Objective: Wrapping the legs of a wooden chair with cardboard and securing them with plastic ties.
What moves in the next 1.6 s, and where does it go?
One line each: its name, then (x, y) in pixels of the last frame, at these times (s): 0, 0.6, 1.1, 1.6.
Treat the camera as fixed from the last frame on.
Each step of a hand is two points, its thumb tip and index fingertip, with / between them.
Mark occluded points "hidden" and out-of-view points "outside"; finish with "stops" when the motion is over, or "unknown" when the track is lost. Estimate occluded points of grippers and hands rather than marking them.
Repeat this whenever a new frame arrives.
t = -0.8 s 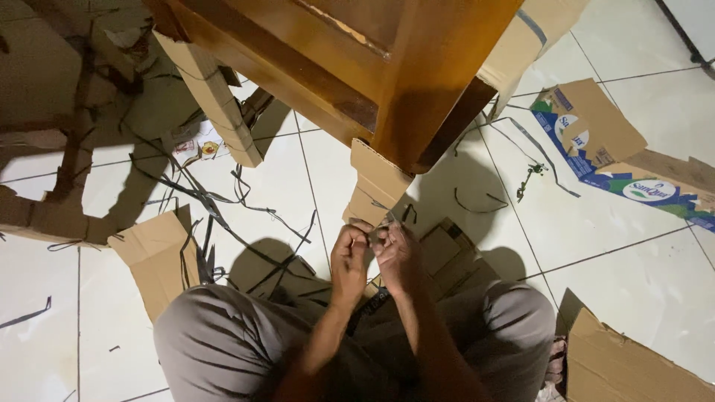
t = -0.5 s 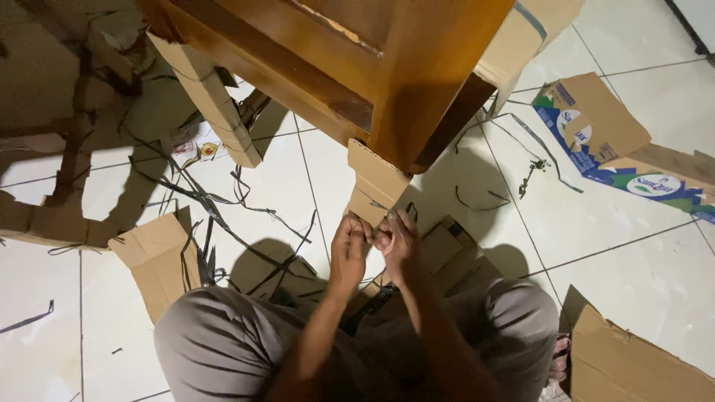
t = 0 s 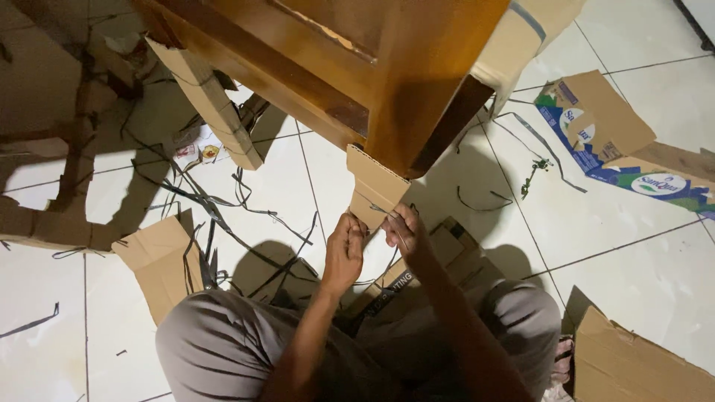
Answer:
right hand: (390, 213)/(386, 224) (390, 229)/(387, 237) (394, 210)/(398, 211) (394, 222)/(393, 223)

